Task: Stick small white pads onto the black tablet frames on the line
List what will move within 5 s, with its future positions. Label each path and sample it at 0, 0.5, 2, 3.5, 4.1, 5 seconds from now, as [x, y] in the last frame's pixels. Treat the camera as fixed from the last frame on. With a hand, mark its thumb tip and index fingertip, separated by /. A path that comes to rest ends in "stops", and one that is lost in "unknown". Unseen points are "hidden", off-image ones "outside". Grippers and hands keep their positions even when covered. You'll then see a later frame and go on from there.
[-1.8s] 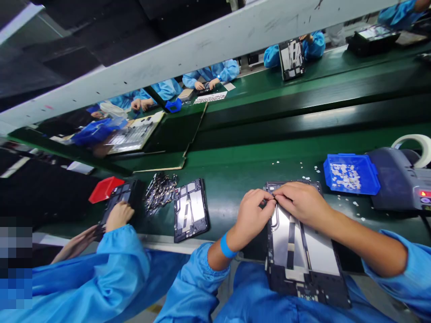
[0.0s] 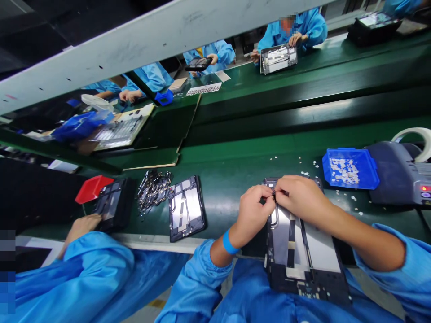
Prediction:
left hand: [269, 198]/[271, 200] [269, 196]/[266, 197] [263, 193]/[269, 187] [265, 179]/[268, 174] [270, 175]/[262, 170] [253, 182]/[247, 176]
right hand: [281, 191]/[280, 198] [301, 185]/[301, 191] [279, 183]/[285, 192] [421, 230]/[404, 218] outside outside

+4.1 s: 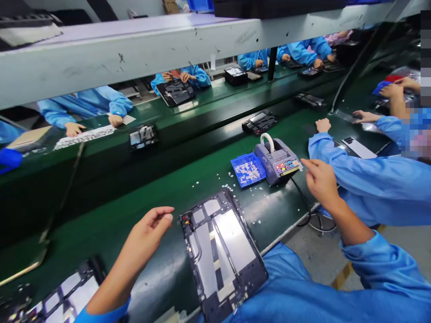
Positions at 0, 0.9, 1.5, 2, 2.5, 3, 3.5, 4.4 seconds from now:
black tablet frame: [221, 251] [221, 251] [221, 251] [221, 251] [232, 257] stops
small piece of white tape: hidden hidden hidden [197, 211] [165, 231] hidden hidden hidden
left hand: [176, 214]/[174, 211] [161, 231]/[159, 226] [182, 238]/[184, 227] [186, 220]/[189, 212] [164, 230]/[165, 233] [185, 238]/[190, 238] [179, 231]/[183, 235] [181, 230]/[185, 233]
right hand: [307, 174]/[300, 163] [305, 179]/[300, 171] [78, 279]/[81, 261] [202, 211]/[210, 216] [207, 212]/[199, 213] [211, 213]/[195, 215] [211, 212]/[198, 215] [211, 213]/[199, 215]

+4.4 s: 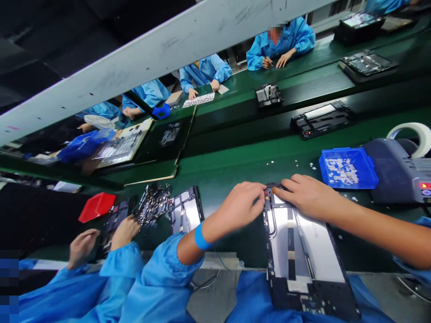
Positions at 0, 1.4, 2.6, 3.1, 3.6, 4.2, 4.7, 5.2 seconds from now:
black tablet frame: [303, 249] [303, 248] [305, 249] [293, 247] [182, 226] stops
left hand: [263, 198]/[265, 203] [269, 189]/[271, 193] [269, 195]/[269, 181] [262, 235]/[255, 204] [171, 221]/[166, 211] [271, 196]/[281, 194] [264, 201]/[268, 202] [267, 201]/[269, 200]
right hand: [290, 195]/[276, 191] [289, 195]/[275, 190] [290, 193]/[277, 189] [319, 251]/[303, 222] [294, 181]/[287, 176] [294, 188]/[285, 186] [273, 197]/[268, 200] [274, 195]/[272, 198]

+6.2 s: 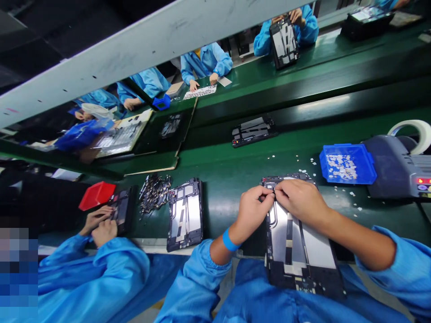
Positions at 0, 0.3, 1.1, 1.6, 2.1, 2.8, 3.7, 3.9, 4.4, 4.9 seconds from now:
left hand: [270, 196]/[274, 197] [270, 196]/[273, 197] [269, 198]/[271, 198] [270, 195]/[268, 195] [259, 191]/[265, 188] [262, 194]/[267, 189] [258, 192]/[269, 187] [256, 190]/[266, 184] [254, 194]/[269, 184] [261, 189]/[264, 178]
right hand: [279, 190]/[279, 195] [296, 181]/[297, 186] [280, 194]/[279, 198] [320, 177]/[320, 181] [277, 184]/[282, 192] [274, 184]/[280, 192] [285, 195]/[272, 192] [283, 196]/[271, 192] [396, 214]/[387, 207] outside

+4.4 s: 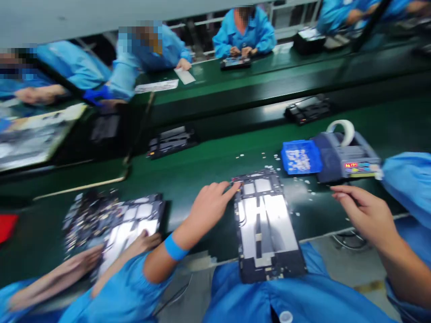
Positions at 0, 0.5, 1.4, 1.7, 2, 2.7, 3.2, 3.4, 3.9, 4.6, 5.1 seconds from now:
left hand: [223, 197]/[237, 185] [227, 191]/[231, 180] [226, 193]/[229, 182] [227, 194]/[229, 184] [222, 195]/[224, 184] [234, 199]/[239, 188] [284, 179]/[288, 168] [288, 174]/[288, 176] [308, 144]/[303, 149] [292, 150]/[292, 151] [297, 151]/[294, 149]
right hand: [336, 195]/[330, 191] [368, 181]/[363, 181] [347, 177]/[346, 181] [346, 175]/[348, 180] [344, 177]/[348, 184] [317, 150]/[316, 153] [295, 171]/[293, 178] [295, 178]/[287, 177] [391, 166]/[376, 159] [376, 180]/[363, 165] [346, 177]/[341, 182]

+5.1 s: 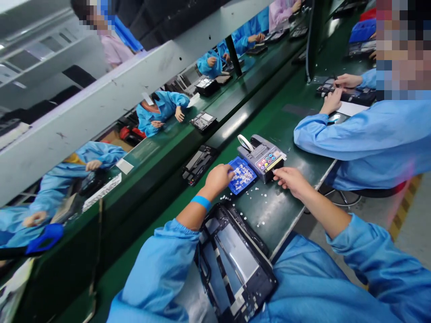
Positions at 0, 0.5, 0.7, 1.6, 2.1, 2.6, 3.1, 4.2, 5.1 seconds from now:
small piece of white tape: hidden [253, 197] [215, 222] hidden hidden hidden hidden hidden hidden
left hand: [233, 174]/[233, 171] [227, 204]/[230, 199] [214, 226]/[216, 221] [194, 263]/[200, 256] [190, 261]/[196, 263] [195, 241]/[198, 243] [196, 238]/[198, 243] [202, 240]/[196, 235] [206, 277]/[201, 256]
right hand: [273, 171]/[275, 175] [252, 199]/[257, 201] [215, 224]/[222, 226] [216, 228]/[204, 234] [215, 231]/[203, 234] [216, 230]/[203, 233] [215, 230]/[204, 233] [214, 229]/[205, 234] [241, 228]/[237, 219]

